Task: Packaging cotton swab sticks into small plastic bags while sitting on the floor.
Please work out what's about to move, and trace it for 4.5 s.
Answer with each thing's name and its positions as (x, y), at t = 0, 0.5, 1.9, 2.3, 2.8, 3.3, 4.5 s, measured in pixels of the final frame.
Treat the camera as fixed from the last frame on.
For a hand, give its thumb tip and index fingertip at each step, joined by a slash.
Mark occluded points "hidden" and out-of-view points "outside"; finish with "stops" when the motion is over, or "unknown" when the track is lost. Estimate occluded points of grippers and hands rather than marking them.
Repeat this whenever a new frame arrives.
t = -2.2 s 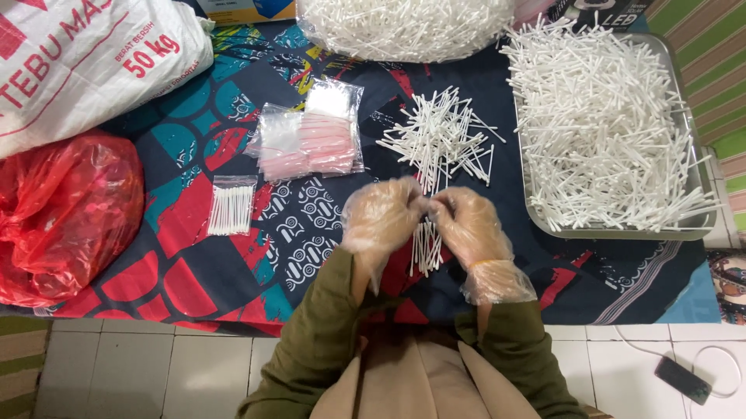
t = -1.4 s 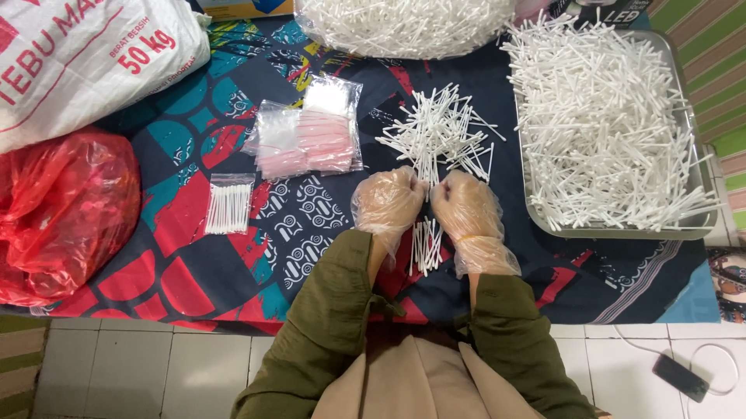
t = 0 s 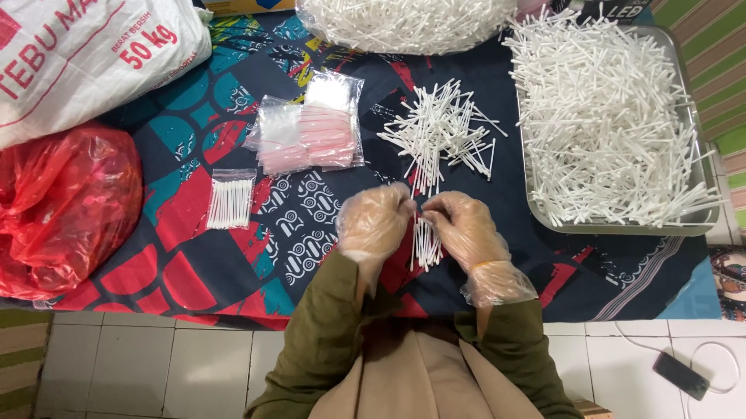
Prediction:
left hand: (410, 206)/(406, 208) (409, 194)/(402, 198) (422, 243)/(425, 239) (421, 198)/(413, 201) (426, 178)/(412, 182) (421, 182)/(418, 186) (401, 212)/(398, 211)
right hand: (427, 217)/(425, 212) (439, 201)/(437, 195) (438, 205)/(441, 193) (435, 202)/(433, 198) (431, 193)/(441, 188) (440, 189)/(431, 189) (425, 217)/(424, 211)

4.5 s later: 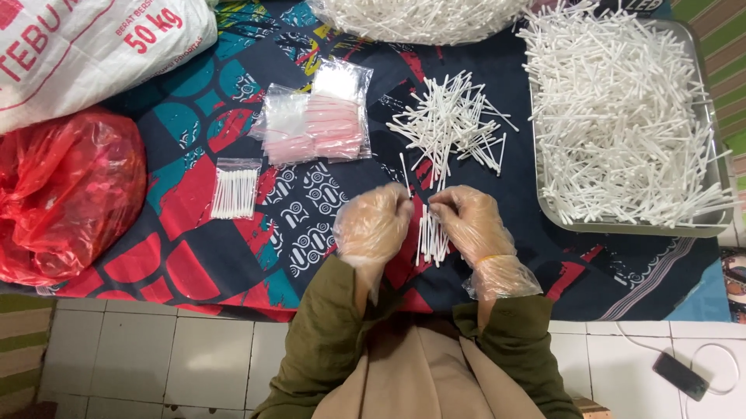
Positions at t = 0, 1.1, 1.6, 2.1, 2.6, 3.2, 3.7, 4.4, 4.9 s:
white cotton swab: hidden hidden hidden hidden hidden (436, 168) (417, 170) hidden hidden
left hand: (409, 206)/(406, 205) (416, 190)/(428, 193) (434, 192)/(434, 192) (445, 235)/(444, 232) (434, 202)/(432, 200) (431, 183)/(424, 189) (443, 181)/(438, 183) (454, 239)/(456, 238) (422, 213)/(421, 211)
right hand: (434, 212)/(433, 205) (445, 200)/(436, 198) (432, 220)/(430, 225) (460, 193)/(467, 185) (450, 207)/(452, 199) (447, 195)/(443, 175) (443, 194)/(438, 185) (467, 190)/(470, 187) (466, 199)/(464, 198)

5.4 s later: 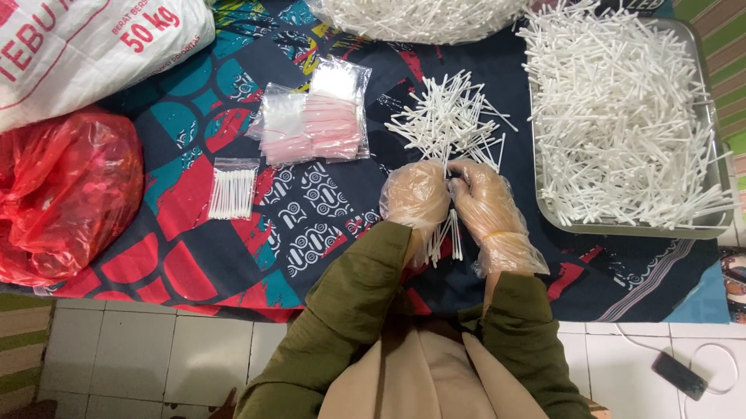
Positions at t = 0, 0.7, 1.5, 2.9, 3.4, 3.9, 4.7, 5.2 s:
left hand: (438, 186)/(434, 182) (411, 192)/(408, 191) (415, 202)/(423, 202) (418, 233)/(404, 235) (425, 246)/(410, 234) (408, 227)/(395, 225) (315, 130)/(304, 119) (308, 121)/(304, 133)
right hand: (458, 184)/(449, 170) (453, 188)/(446, 175) (426, 202)/(428, 211) (456, 201)/(459, 195) (455, 203)/(460, 197) (436, 199)/(431, 195) (336, 135)/(331, 101) (349, 143)/(354, 131)

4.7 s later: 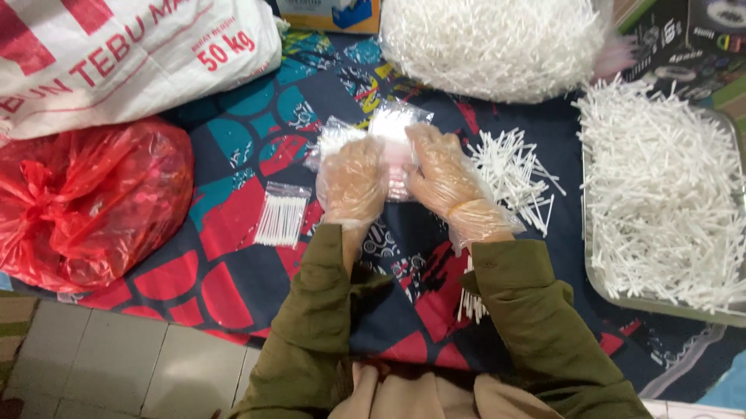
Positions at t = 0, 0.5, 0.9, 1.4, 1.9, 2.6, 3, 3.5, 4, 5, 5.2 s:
small clear zip bag: hidden hidden (399, 153) (460, 151) (473, 218) (491, 221) (478, 231) (489, 251) (466, 242) (473, 220) (479, 217)
left hand: (384, 163)/(375, 151) (382, 155)/(376, 166) (367, 144)/(367, 159) (404, 159)/(398, 133) (503, 249)/(485, 236) (495, 262)/(492, 268) (486, 271)/(487, 271) (510, 284)/(497, 295) (497, 270)/(483, 289) (469, 247)/(463, 236) (479, 249)/(479, 242)
right hand: (407, 172)/(405, 140) (407, 177)/(412, 166) (417, 170)/(419, 171) (494, 171)/(496, 170) (495, 243)/(490, 245) (486, 266)/(488, 261) (488, 275)/(484, 272) (490, 287)/(489, 292) (496, 272)/(490, 277) (485, 281)/(469, 256) (482, 278)/(476, 244)

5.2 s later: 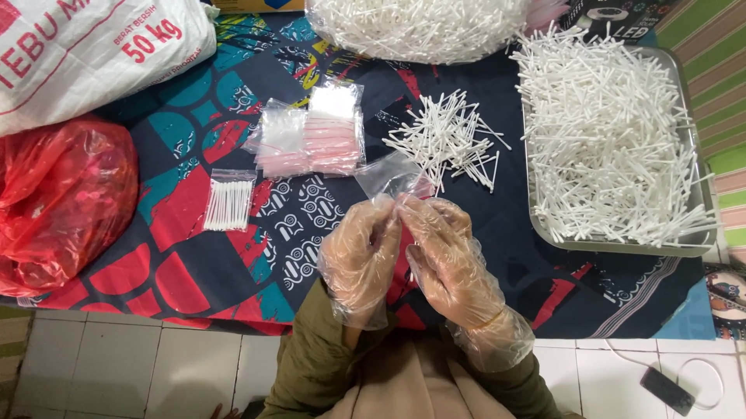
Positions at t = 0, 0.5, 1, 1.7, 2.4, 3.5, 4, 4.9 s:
small clear zip bag: (394, 182) (423, 182) (401, 197) (412, 208) (409, 232) (381, 227) (388, 227) (413, 245)
white cotton swab: hidden hidden hidden hidden hidden (448, 243) (455, 226) (448, 245)
left hand: (397, 213)/(395, 206) (423, 234)/(430, 219) (372, 208)/(375, 224) (386, 226)/(358, 205) (439, 264)/(425, 220) (418, 232)/(383, 201) (423, 232)/(392, 201) (442, 243)/(415, 202)
right hand: (408, 243)/(393, 209) (437, 235)/(453, 192) (426, 258)/(448, 190) (430, 241)/(428, 226) (411, 259)/(402, 257) (444, 243)/(457, 242) (459, 238)/(461, 232) (433, 239)/(437, 235)

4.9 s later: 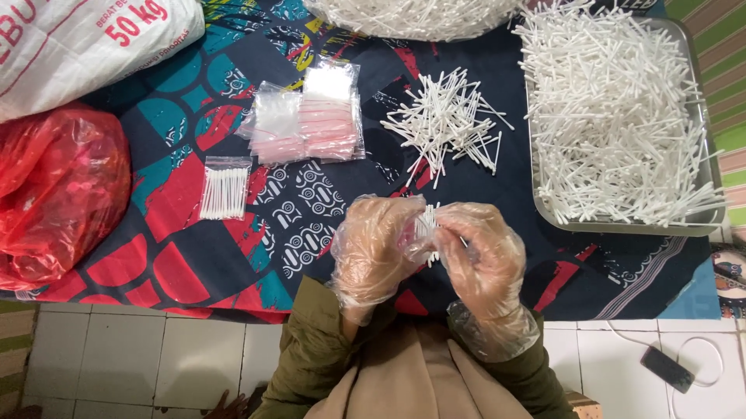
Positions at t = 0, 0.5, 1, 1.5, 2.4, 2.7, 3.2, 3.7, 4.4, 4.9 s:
small clear zip bag: (413, 233) (360, 214) (386, 219) (419, 235) (370, 215) (390, 222) (423, 237) (366, 218) (402, 230) (422, 238)
white cotton swab: hidden (448, 221) (472, 212) (433, 231) hidden hidden hidden hidden hidden hidden
white cotton swab: hidden hidden hidden hidden (445, 219) (471, 208) (431, 236) hidden hidden hidden
white cotton swab: hidden hidden hidden hidden hidden (447, 232) (447, 232) (447, 232) (476, 222) (431, 236)
left hand: (442, 230)/(414, 188) (387, 198)/(360, 175) (415, 224)/(391, 193) (445, 237)/(425, 195) (404, 218)/(378, 183) (421, 229)/(398, 196) (444, 242)/(430, 210) (398, 222)/(372, 189) (437, 246)/(410, 204) (444, 252)/(430, 211)
right hand: (433, 227)/(437, 223) (446, 231)/(457, 223) (477, 220)/(475, 188) (439, 233)/(436, 230) (452, 228)/(456, 228) (476, 221)/(470, 194) (441, 234)/(445, 234) (450, 231)/(455, 224) (482, 212)/(481, 184) (440, 232)/(443, 231)

